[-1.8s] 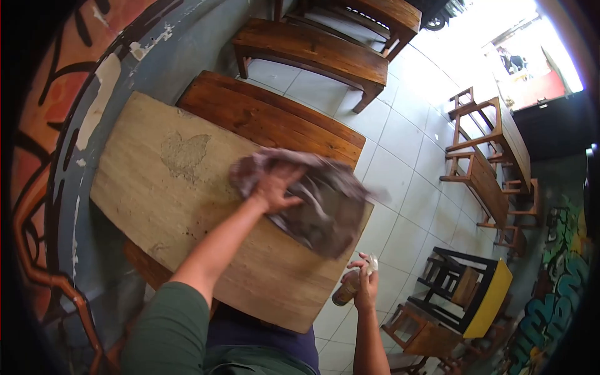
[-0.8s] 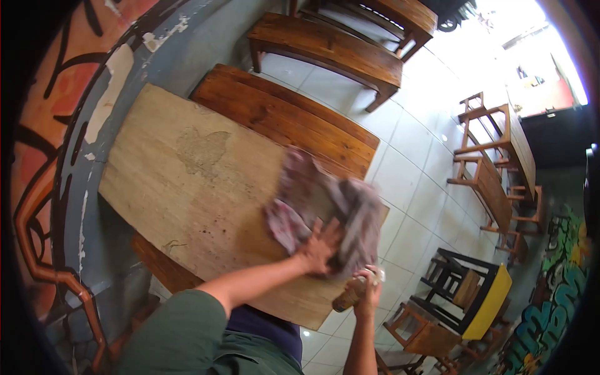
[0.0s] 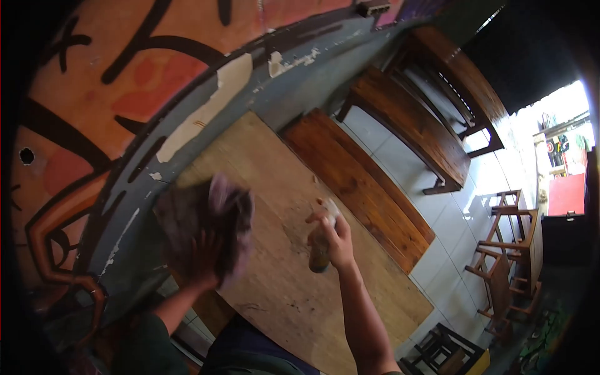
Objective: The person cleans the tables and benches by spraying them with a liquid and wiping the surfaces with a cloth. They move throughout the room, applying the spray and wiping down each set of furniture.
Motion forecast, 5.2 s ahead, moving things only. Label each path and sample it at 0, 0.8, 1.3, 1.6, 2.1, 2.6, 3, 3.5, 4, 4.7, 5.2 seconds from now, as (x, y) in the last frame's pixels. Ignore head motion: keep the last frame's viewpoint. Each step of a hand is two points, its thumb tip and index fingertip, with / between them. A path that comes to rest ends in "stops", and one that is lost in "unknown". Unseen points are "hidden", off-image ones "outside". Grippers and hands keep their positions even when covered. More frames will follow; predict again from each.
purple plaid cloth: (206, 230) (252, 173) (249, 164) (204, 197) (302, 278) (209, 209) (301, 261) (267, 269) (341, 310) (277, 301) (410, 315)
small spray bottle: (322, 242) (347, 295) (306, 248) (303, 279) (340, 287) (316, 297) (354, 325) (372, 360) (386, 367) (370, 374) outside
left hand: (230, 266)/(222, 237) (274, 183)/(269, 168) (246, 172)/(238, 140) (203, 215)/(183, 189) (298, 303)/(312, 274) (208, 235)/(186, 212) (319, 299)/(313, 271) (274, 271)/(271, 256) (353, 319)/(357, 306) (277, 331)/(286, 311) (399, 331)/(418, 318)
right hand: (322, 220)/(319, 207) (356, 277)/(355, 268) (304, 234)/(304, 218) (296, 267)/(297, 264) (361, 270)/(348, 254) (321, 280)/(315, 276) (363, 314)/(361, 297) (375, 353)/(375, 343) (398, 360)/(399, 349) (373, 367)/(373, 365) outside/(403, 370)

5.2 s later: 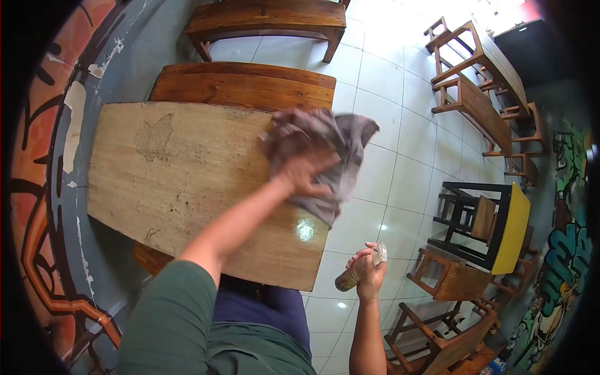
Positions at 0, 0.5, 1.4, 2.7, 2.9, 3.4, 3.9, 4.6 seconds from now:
purple plaid cloth: (319, 159) (170, 155) (297, 225) outside outside outside outside outside
small spray bottle: (358, 270) (305, 257) (392, 239) outside outside outside outside outside
left hand: (325, 189)/(334, 157) (170, 184)/(151, 167) (294, 262)/(300, 245) outside outside outside outside outside
right hand: (367, 254)/(367, 244) (302, 239)/(305, 231) (387, 219)/(384, 205) outside outside outside outside outside

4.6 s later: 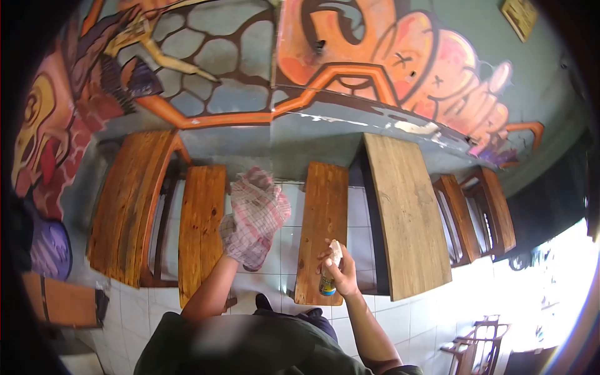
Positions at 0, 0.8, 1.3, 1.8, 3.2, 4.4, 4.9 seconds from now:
purple plaid cloth: (255, 216) (343, 219) (321, 219) hidden hidden hidden (323, 199)
small spray bottle: (330, 271) (378, 239) (309, 247) (297, 217) (363, 204) (348, 175) (336, 215)
left hand: (269, 238)/(269, 218) (340, 226)/(344, 216) (324, 226)/(328, 214) unknown
right hand: (325, 260)/(327, 241) (366, 246)/(378, 222) (300, 256)/(307, 230) (299, 204)/(309, 195) (371, 192)/(367, 190) (352, 170)/(350, 173) (339, 210)/(336, 214)

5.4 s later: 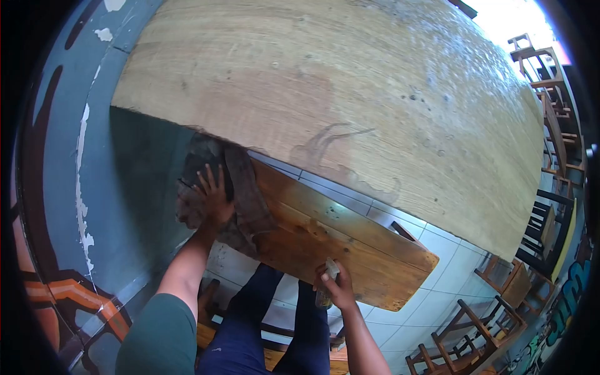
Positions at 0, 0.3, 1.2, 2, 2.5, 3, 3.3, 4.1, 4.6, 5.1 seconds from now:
purple plaid cloth: (225, 195) (311, 235) (261, 221) (244, 236) (307, 238) (300, 228) (330, 275) (381, 290) (340, 257) (368, 290)
small spray bottle: (326, 284) (347, 290) (303, 285) (321, 293) (360, 311) (376, 313) (394, 318) (393, 336) (388, 334) (375, 342)
left hand: (236, 192)/(217, 167) (328, 270)/(344, 247) (288, 255)/(287, 226) (266, 271)/(271, 240) (289, 251)/(306, 226) (315, 245)/(325, 215) (323, 301)/(344, 290) (376, 306)/(397, 303) (345, 259)/(361, 233) (358, 320)/(379, 314)
right hand: (322, 275)/(321, 271) (348, 277)/(351, 263) (306, 274)/(305, 266) (324, 281)/(325, 269) (362, 299)/(362, 296) (383, 304)/(383, 293) (400, 309)/(397, 306) (404, 331)/(403, 320) (397, 327)/(396, 319) (389, 340)/(388, 331)

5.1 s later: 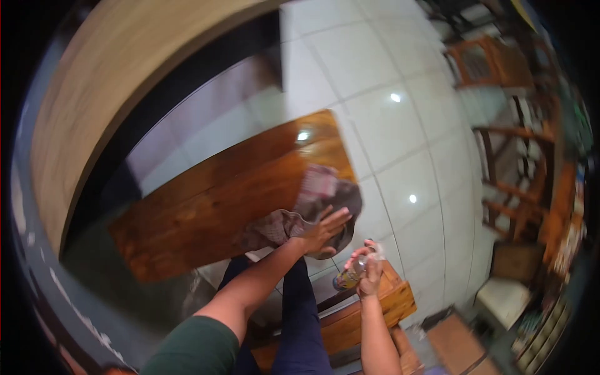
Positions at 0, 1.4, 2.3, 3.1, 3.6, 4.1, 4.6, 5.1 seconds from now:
purple plaid cloth: (309, 214) (177, 214) (226, 217) (141, 237) (212, 218) (179, 223) (281, 168) (164, 245)
small spray bottle: (355, 270) (327, 260) (313, 261) (301, 235) (289, 231) (318, 241) (337, 267) (214, 262)
left hand: (333, 251)/(350, 227) (185, 193)/(169, 194) (239, 239)/(234, 207) (134, 241)/(115, 236) (227, 241)/(216, 217) (207, 235)/(206, 224) (298, 188)/(316, 169) (160, 261)/(160, 243)
right hand: (371, 254)/(366, 242) (334, 239)/(332, 225) (320, 237)/(326, 222) (289, 205)/(299, 205) (280, 201)/(291, 196) (316, 221)/(319, 208) (326, 251)/(333, 235) (200, 252)/(205, 232)

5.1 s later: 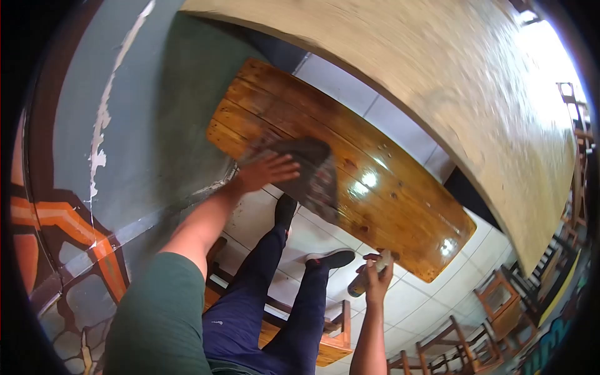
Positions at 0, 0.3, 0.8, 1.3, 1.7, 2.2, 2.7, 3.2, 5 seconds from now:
purple plaid cloth: (295, 175) (218, 148) (133, 328) (80, 362) outside outside hidden hidden outside
small spray bottle: (367, 277) (318, 275) hidden hidden outside hidden hidden hidden outside
left hand: (266, 174)/(296, 171) (200, 178)/(212, 165) (52, 256)/(64, 226) outside/(90, 361) outside outside unknown
right hand: (368, 261)/(378, 249) (307, 258)/(318, 241) unknown

